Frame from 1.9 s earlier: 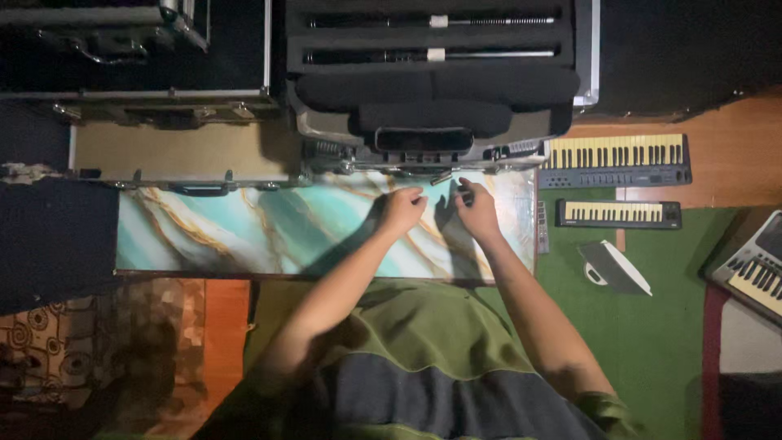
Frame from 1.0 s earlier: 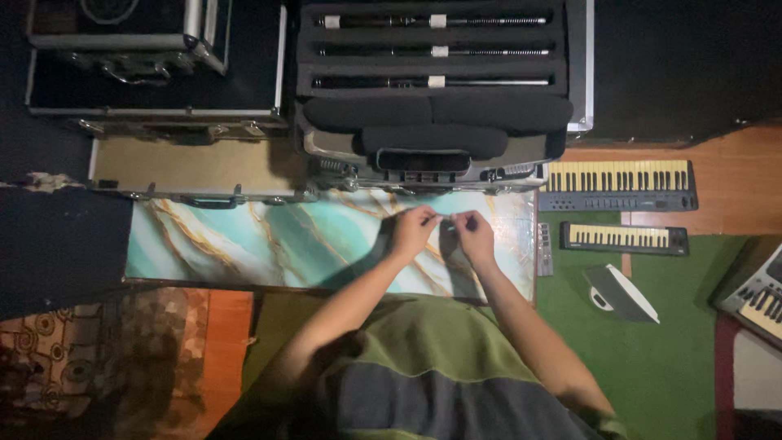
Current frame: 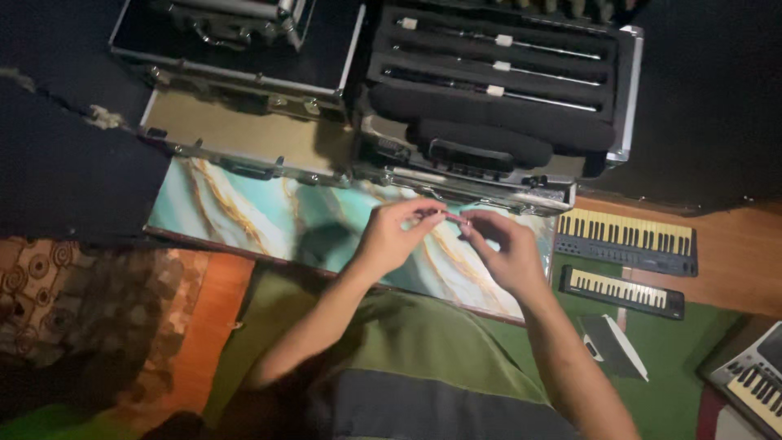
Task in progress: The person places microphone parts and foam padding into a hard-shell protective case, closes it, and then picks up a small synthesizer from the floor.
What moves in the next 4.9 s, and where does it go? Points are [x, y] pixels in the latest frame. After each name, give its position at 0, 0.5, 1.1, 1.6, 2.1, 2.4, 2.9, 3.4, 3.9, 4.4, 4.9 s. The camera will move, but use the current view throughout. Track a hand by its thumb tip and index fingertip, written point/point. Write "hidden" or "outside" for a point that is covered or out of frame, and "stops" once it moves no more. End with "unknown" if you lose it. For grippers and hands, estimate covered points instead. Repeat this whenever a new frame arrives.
small metal microphone part: [453, 218] [400, 130] hidden hidden hidden hidden hidden hidden hidden hidden hidden
black plastic microphone case with red-lettered label: [491, 90] [491, 90] [491, 90] [491, 90] [491, 90] [491, 90] [491, 90] [491, 90] [491, 90] [500, 53] [506, 50]
left hand: [439, 218]/[441, 208] [389, 132]/[389, 124] [370, 131]/[368, 108] [368, 221]/[372, 187] [396, 241]/[399, 201] [405, 229]/[406, 188] [419, 145]/[420, 106] [438, 25]/outside outside outside outside
right hand: [465, 229]/[463, 216] [414, 140]/[412, 130] [433, 142]/[434, 124] [500, 246]/[512, 215] [533, 267]/[547, 233] [536, 256]/[550, 223] [545, 185]/[562, 147] [576, 69]/[601, 22] outside outside outside

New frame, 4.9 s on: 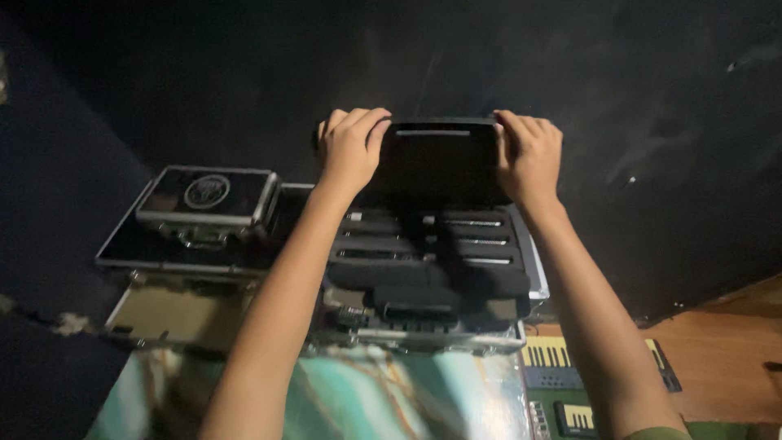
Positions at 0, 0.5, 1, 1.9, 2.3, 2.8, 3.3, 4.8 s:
black plastic microphone case with red-lettered label: [430, 232] [433, 236] [432, 239] [430, 245] [431, 247] stops
left hand: [386, 122]/[387, 114] [380, 250]/[379, 232] [383, 320]/[385, 299] [363, 321]/[373, 295] [362, 322]/[372, 297] [384, 337]/[380, 311] [397, 333]/[388, 318] [391, 333]/[395, 305]
right hand: [499, 127]/[499, 114] [494, 258]/[497, 240] [485, 323]/[483, 306] [488, 329]/[492, 313] [490, 329]/[497, 310] [463, 339]/[468, 312] [453, 336]/[456, 319] [461, 332]/[470, 305]

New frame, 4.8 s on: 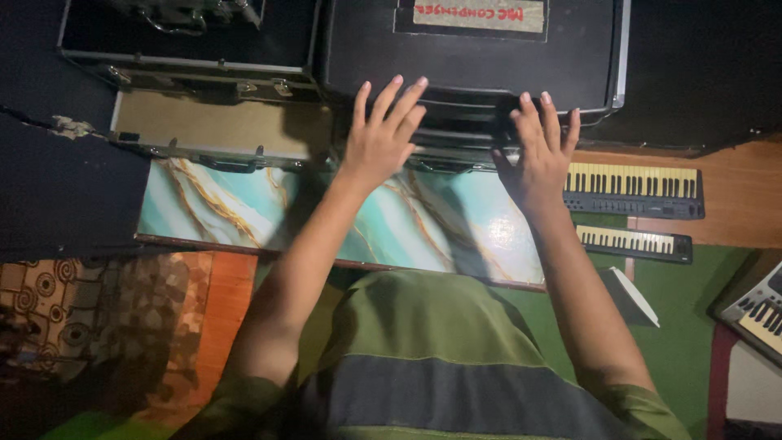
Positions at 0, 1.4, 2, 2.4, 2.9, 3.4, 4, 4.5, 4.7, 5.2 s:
black plastic microphone case with red-lettered label: [472, 46] [470, 45] [443, 153] [432, 228] [434, 251] [446, 189] stops
left hand: [414, 145]/[421, 110] [339, 88]/[317, 51] [314, 200]/[290, 161] [313, 253]/[301, 223] [324, 222]/[316, 206] [335, 136]/[320, 137] [332, 126]/[318, 129] [492, 202]/[485, 165] [495, 206]/[488, 168] [501, 193]/[486, 170]
right hand: [498, 147]/[515, 114] [589, 112]/[611, 76] [569, 227]/[596, 185] [557, 288]/[572, 258] [558, 250]/[558, 236] [571, 169]/[560, 167] [503, 203]/[534, 160] [510, 205]/[539, 165] [520, 204]/[543, 176] [520, 211]/[537, 179]

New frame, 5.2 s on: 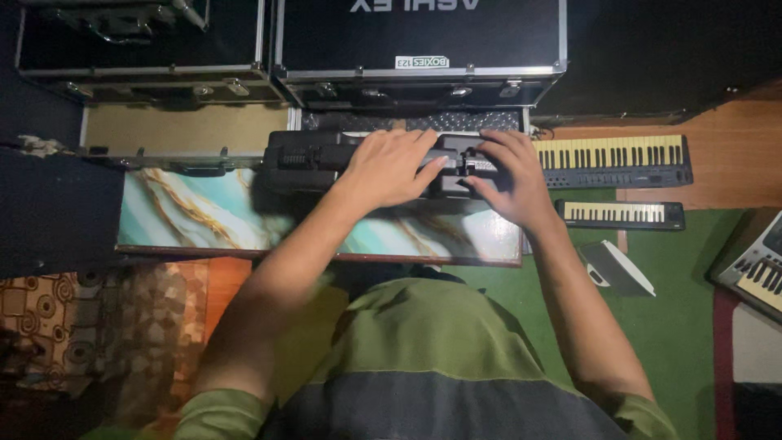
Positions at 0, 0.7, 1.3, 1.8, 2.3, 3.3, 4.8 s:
black plastic microphone case with red-lettered label: [391, 164] [388, 165] [389, 168] [387, 163] [386, 163] [374, 160] [382, 170]
left hand: [442, 164]/[429, 144] [446, 172]/[435, 146] [446, 176]/[431, 156] [447, 174]/[432, 149] [445, 166]/[428, 149] [302, 168]/[299, 133] [305, 171]/[312, 151]
right hand: [467, 182]/[479, 148] [448, 178]/[454, 144] [478, 183]/[479, 152] [469, 179]/[470, 146] [449, 178]/[448, 143] [405, 168]/[418, 136] [375, 170]/[379, 137]

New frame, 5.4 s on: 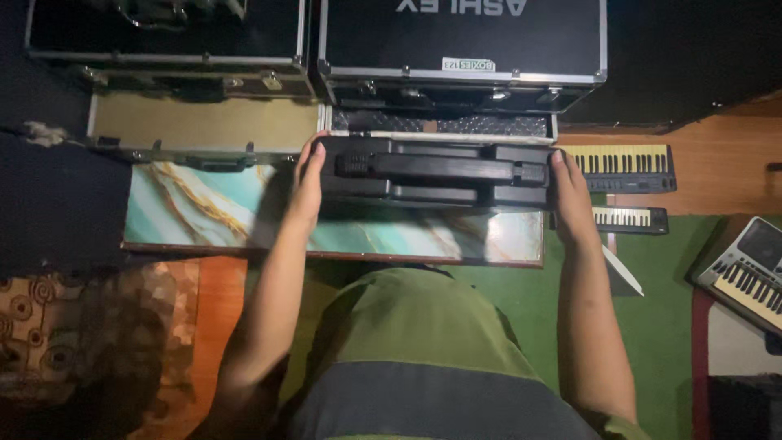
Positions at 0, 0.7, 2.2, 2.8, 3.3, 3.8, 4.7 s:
black plastic microphone case with red-lettered label: [436, 175] [436, 216] [450, 200] [461, 111] [465, 17] outside outside
left hand: [315, 148]/[325, 137] [319, 182]/[334, 178] [296, 220]/[292, 152] [317, 109]/[307, 40] outside outside outside
right hand: [558, 155]/[546, 148] [560, 196]/[542, 197] [588, 233]/[606, 169] [599, 133]/[612, 76] [590, 22]/outside outside outside

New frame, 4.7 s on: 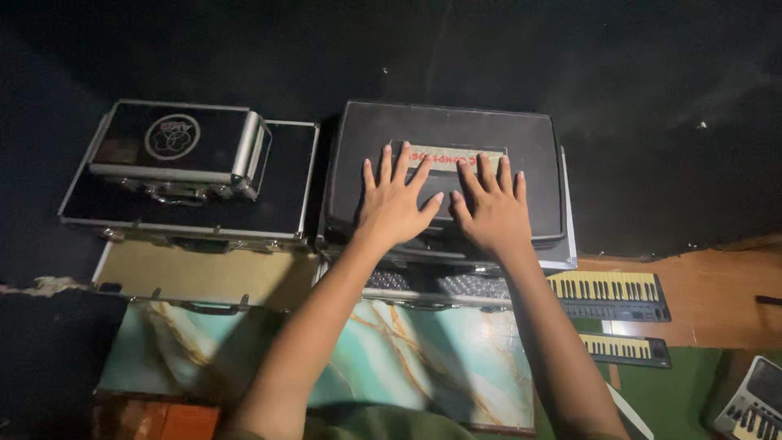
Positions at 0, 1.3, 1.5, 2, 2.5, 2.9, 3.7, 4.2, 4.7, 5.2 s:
left hand: [439, 199]/[428, 155] outside/[418, 366] outside/[424, 376] outside/[437, 383] outside/[421, 403] outside outside outside outside outside
right hand: [455, 197]/[463, 160] outside/[485, 369] outside/[495, 386] outside/[527, 408] outside outside outside outside outside outside

